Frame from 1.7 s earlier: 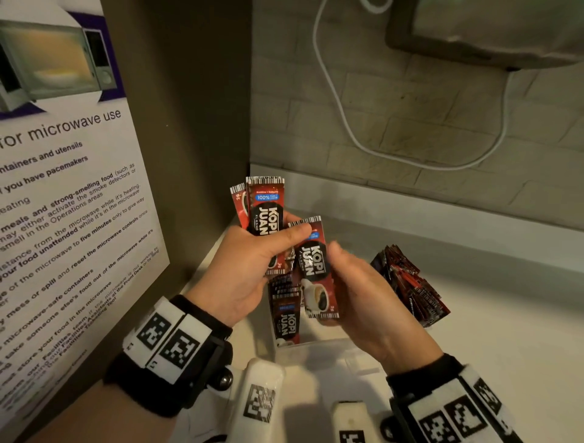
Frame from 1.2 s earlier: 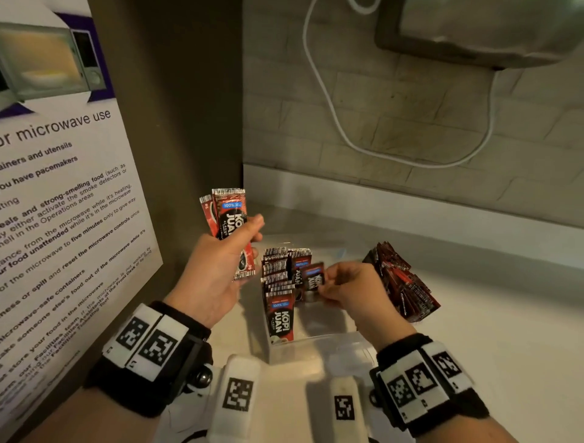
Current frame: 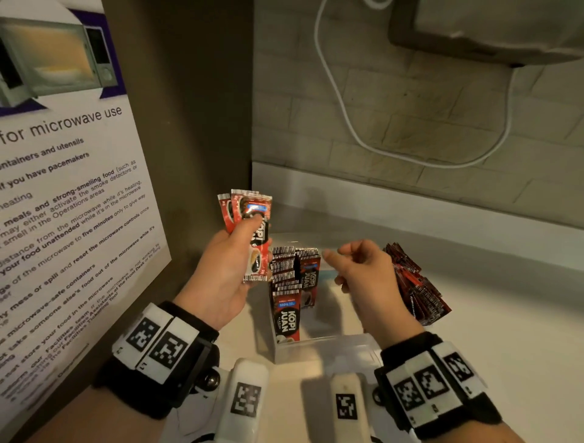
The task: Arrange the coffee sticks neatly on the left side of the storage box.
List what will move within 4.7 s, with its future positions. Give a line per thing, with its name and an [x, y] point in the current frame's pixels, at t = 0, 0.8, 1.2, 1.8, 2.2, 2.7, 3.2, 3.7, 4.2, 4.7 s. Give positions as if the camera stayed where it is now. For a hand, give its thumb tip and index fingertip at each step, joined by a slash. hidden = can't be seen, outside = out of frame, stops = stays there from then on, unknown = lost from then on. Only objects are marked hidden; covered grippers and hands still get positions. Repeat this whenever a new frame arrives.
small bunch of red coffee sticks: [243, 232] [242, 236] [238, 240] [246, 243] [245, 245] [260, 239] [271, 244] [241, 241] [239, 240] [244, 240]
red and black coffee stick: [256, 237] [327, 274] [308, 287] [306, 286] [307, 285] [307, 285] [307, 285] [307, 285] hidden hidden
red and black coffee stick: hidden [247, 237] [243, 241] [250, 245] [254, 247] [287, 246] [322, 246] [334, 273] [309, 287] [306, 290]
left hand: [264, 214]/[271, 220] [262, 209]/[270, 228] [259, 214]/[267, 232] [266, 218]/[274, 235] [263, 220]/[273, 230] [296, 230]/[298, 219] [318, 260]/[312, 246] [249, 206]/[257, 218] [246, 232]/[249, 224] [252, 252]/[255, 228]
right hand: [324, 251]/[339, 253] [328, 280]/[323, 274] [310, 296]/[320, 291] [308, 292]/[320, 288] [314, 271]/[330, 269] [288, 272]/[297, 265] [328, 240]/[336, 234] [339, 272]/[332, 262] [313, 285]/[318, 286] [311, 290]/[321, 283]

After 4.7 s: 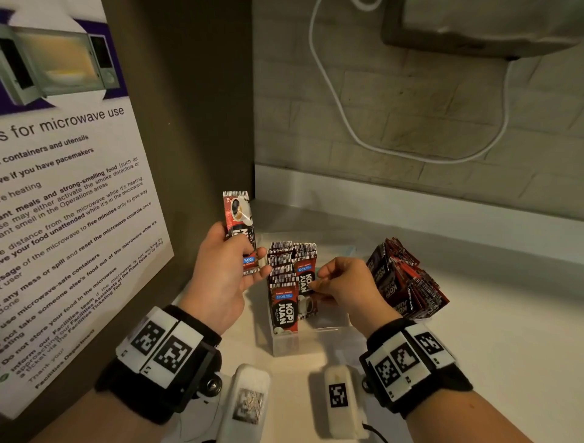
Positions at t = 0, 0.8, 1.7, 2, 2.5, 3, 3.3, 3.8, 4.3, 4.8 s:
small bunch of red coffee sticks: [242, 233] [318, 254] [307, 293] [306, 291] [307, 283] [308, 278] stops
left hand: [250, 245]/[252, 222] [313, 247]/[319, 225] [305, 264]/[312, 239] [310, 264]/[315, 239] [308, 261]/[314, 234] [300, 257]/[312, 236] [306, 251]/[309, 237] [308, 267]/[306, 244] [313, 271]/[309, 240] [309, 274]/[311, 238]
right hand: [311, 285]/[321, 278] [319, 257]/[320, 250] [306, 298]/[320, 287] [299, 319]/[313, 293] [301, 303]/[315, 290] [306, 293]/[314, 286] [305, 291]/[309, 277] [301, 294]/[308, 278] [302, 290]/[311, 280] [296, 293]/[306, 281]

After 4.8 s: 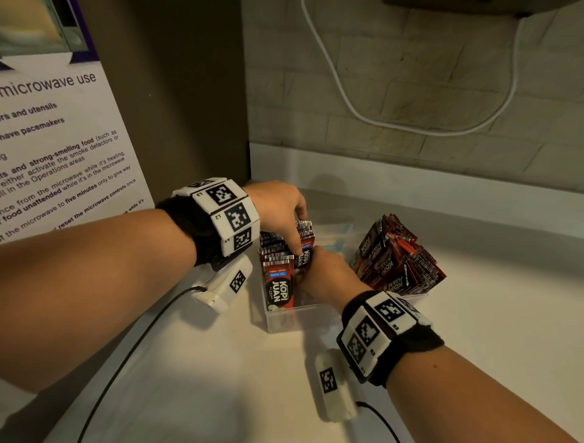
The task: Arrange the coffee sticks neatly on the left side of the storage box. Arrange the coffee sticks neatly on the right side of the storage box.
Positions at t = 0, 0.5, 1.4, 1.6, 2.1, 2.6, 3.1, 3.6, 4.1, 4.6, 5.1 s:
thick bunch of red coffee sticks: hidden hidden hidden hidden hidden hidden [382, 252] [367, 249] [362, 247] [358, 221] [340, 204]
left hand: [303, 252]/[306, 216] [255, 192]/[257, 199] [271, 196]/[253, 161] [395, 251]/[373, 201] [409, 293]/[371, 228] [384, 275]/[369, 250] [378, 264]/[376, 244] [374, 251]/[370, 236] [368, 248]/[362, 231] [374, 214]/[370, 210] [348, 166]/[353, 187]
right hand: [292, 271]/[302, 260] [310, 250]/[320, 266] [346, 239]/[341, 233] [398, 231]/[402, 190] [414, 309]/[367, 204] [384, 292]/[362, 224] [378, 282]/[365, 224] [381, 288]/[374, 208] [384, 289]/[376, 204] [375, 238]/[384, 183] [328, 238]/[346, 203]

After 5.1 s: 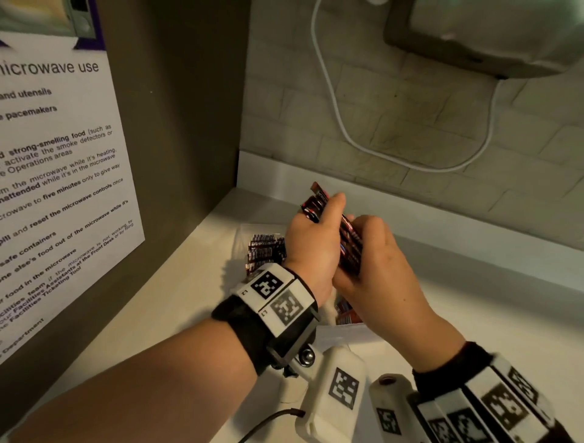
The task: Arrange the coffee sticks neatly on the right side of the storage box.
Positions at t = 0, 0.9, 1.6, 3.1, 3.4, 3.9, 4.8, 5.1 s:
thick bunch of red coffee sticks: [336, 228] [282, 221] [273, 215] [191, 212] [233, 209] [269, 228] [206, 212] [206, 212]
red and black coffee stick: hidden [308, 192] [314, 211] [286, 279] [284, 280] hidden hidden hidden
red and black coffee stick: hidden hidden hidden hidden [244, 202] [296, 224] [288, 286] [288, 286]
left hand: [347, 193]/[349, 212] [314, 198]/[322, 196] [309, 229]/[307, 211] [216, 188]/[216, 200] [271, 207]/[267, 212] [304, 232]/[304, 229] [226, 188]/[234, 200] [237, 199]/[235, 203]
right hand: [321, 261]/[342, 229] [308, 217]/[322, 221] [316, 209]/[318, 210] [297, 285]/[305, 278] [300, 222]/[309, 225] [291, 246]/[302, 233] [294, 296]/[301, 290] [293, 298]/[298, 287]

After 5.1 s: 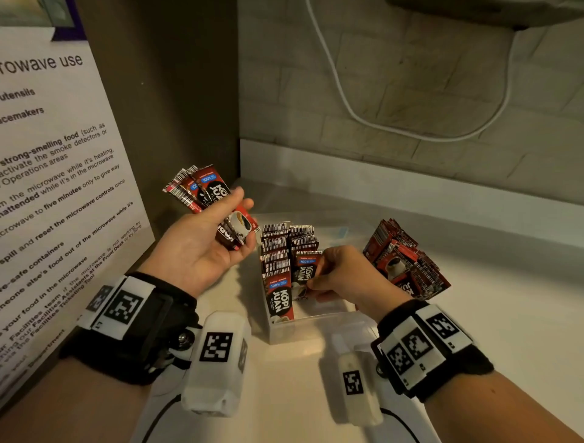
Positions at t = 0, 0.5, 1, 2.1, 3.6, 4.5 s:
thick bunch of red coffee sticks: [214, 206] [238, 202] [278, 224] [218, 225] [251, 221] [230, 227]
red and black coffee stick: [224, 201] [253, 200] [310, 224] [310, 273] [302, 279] hidden
red and black coffee stick: hidden hidden [284, 220] [224, 219] [327, 220] [307, 280]
red and black coffee stick: hidden hidden hidden hidden [259, 219] [236, 226]
left hand: [244, 190]/[243, 194] [273, 204]/[274, 204] [319, 221]/[324, 222] [240, 214]/[236, 216] [286, 206]/[282, 213] [251, 208]/[252, 218]
right hand: [311, 286]/[314, 275] [316, 241]/[331, 241] [297, 251]/[308, 232] [313, 281]/[324, 280] [323, 246]/[332, 242] [315, 290]/[322, 287]

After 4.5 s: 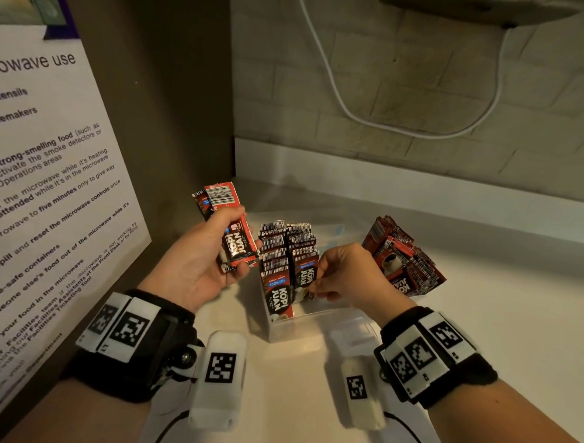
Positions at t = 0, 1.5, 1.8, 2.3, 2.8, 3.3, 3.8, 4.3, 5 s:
thick bunch of red coffee sticks: [227, 227] [253, 214] [245, 201] [224, 220] [228, 222] [229, 219] [264, 229] [229, 221] [235, 223]
red and black coffee stick: [233, 225] [316, 249] [311, 231] [318, 276] [307, 281] [303, 282] [303, 282] [303, 282] hidden
red and black coffee stick: hidden [255, 212] [247, 199] [225, 218] [230, 221] [231, 218] [301, 224] [319, 279] [308, 285]
left hand: [247, 207]/[248, 216] [294, 207]/[279, 199] [291, 202]/[268, 188] [243, 187]/[247, 205] [248, 193]/[245, 208] [241, 205]/[250, 201] [298, 224]/[302, 216] [241, 209]/[255, 204] [247, 213]/[260, 207]
right hand: [312, 287]/[319, 284] [308, 251]/[311, 244] [311, 238]/[312, 217] [325, 278]/[331, 276] [315, 282]/[324, 277] [315, 271]/[328, 261] [303, 232]/[307, 227] [329, 282]/[330, 280] [314, 291]/[322, 286]

